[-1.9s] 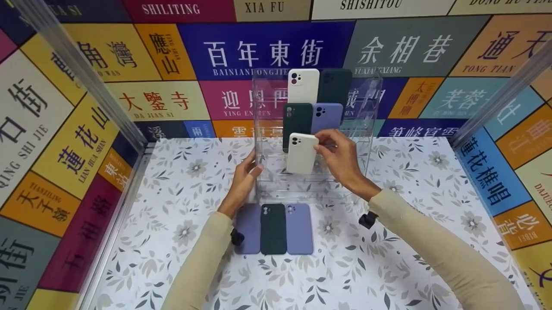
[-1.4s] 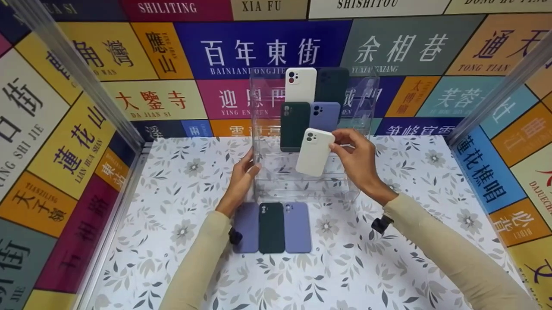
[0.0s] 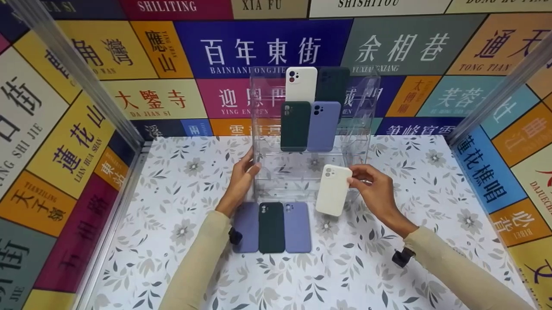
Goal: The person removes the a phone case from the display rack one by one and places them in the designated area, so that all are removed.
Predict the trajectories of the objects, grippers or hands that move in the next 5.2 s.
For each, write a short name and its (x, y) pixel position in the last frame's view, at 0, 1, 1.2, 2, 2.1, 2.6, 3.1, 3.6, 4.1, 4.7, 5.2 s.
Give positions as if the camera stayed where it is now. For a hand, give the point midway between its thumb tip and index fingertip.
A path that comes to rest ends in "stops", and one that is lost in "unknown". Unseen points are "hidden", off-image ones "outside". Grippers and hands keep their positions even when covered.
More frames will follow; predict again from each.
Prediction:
white phone case: (333, 189) (328, 223) (327, 225) (321, 227) (321, 227) (317, 227) stops
right hand: (353, 171) (344, 196) (341, 199) (334, 202) (334, 202) (330, 202) (336, 190) (344, 176) (351, 158) (354, 133) (353, 118)

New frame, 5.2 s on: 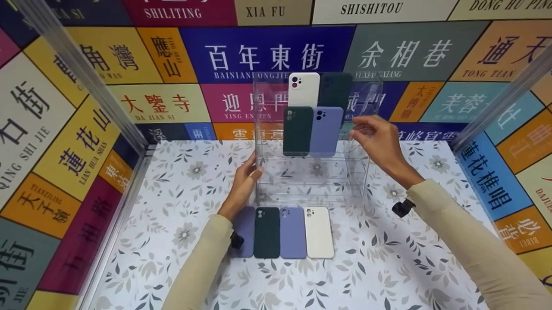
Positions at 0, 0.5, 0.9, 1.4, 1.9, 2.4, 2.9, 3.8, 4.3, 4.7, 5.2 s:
lavender phone case: (326, 132) (326, 132) (326, 132) (325, 131) (332, 125) (346, 135) (347, 153) (350, 175) (349, 188) (347, 199) (346, 210)
right hand: (355, 123) (352, 115) (345, 113) (344, 113) (354, 109) (370, 118) (371, 135) (372, 156) (368, 167) (365, 177) (362, 187)

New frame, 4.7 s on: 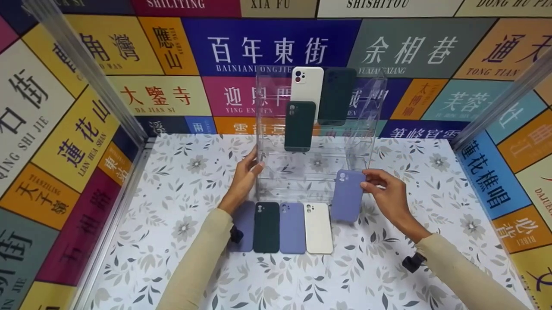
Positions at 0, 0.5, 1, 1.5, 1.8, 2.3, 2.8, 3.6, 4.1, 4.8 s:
lavender phone case: (348, 195) (346, 207) (347, 216) (346, 222) (346, 226) (344, 228) stops
right hand: (366, 174) (363, 184) (363, 191) (362, 197) (360, 200) (357, 203) (353, 204) (361, 193) (364, 188) (363, 187)

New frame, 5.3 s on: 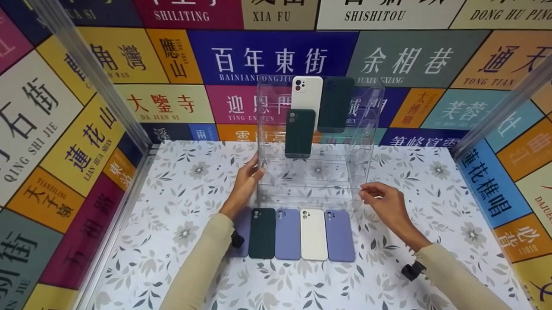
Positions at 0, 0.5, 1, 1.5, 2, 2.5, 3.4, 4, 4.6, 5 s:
right hand: (365, 186) (367, 162) (360, 150) (355, 142) (346, 135) (336, 131) (330, 125) (328, 123) (321, 120) (318, 117)

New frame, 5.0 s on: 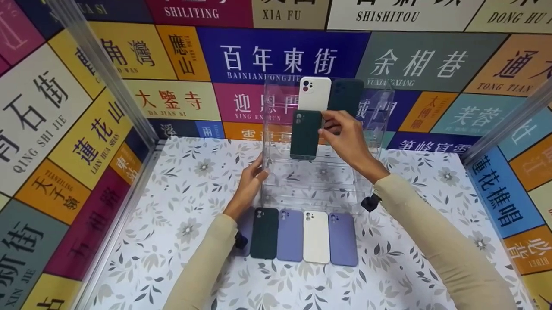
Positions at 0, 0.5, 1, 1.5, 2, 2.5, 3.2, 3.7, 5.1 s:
dark green phone case: (305, 134) (307, 135) (316, 136) (331, 138) (340, 154) (346, 167) (358, 181) (367, 195) (374, 233)
right hand: (325, 118) (324, 118) (335, 121) (354, 123) (363, 139) (369, 151) (381, 166) (390, 178) (391, 206)

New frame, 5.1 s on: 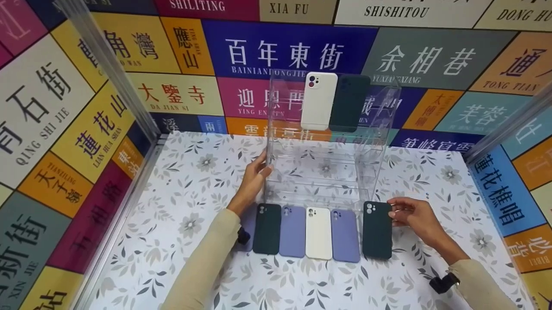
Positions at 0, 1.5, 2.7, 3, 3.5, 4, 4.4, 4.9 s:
dark green phone case: (377, 230) (368, 238) stops
right hand: (394, 203) (380, 213) (392, 201) (399, 188) (408, 167) (410, 151) (410, 135) (405, 114)

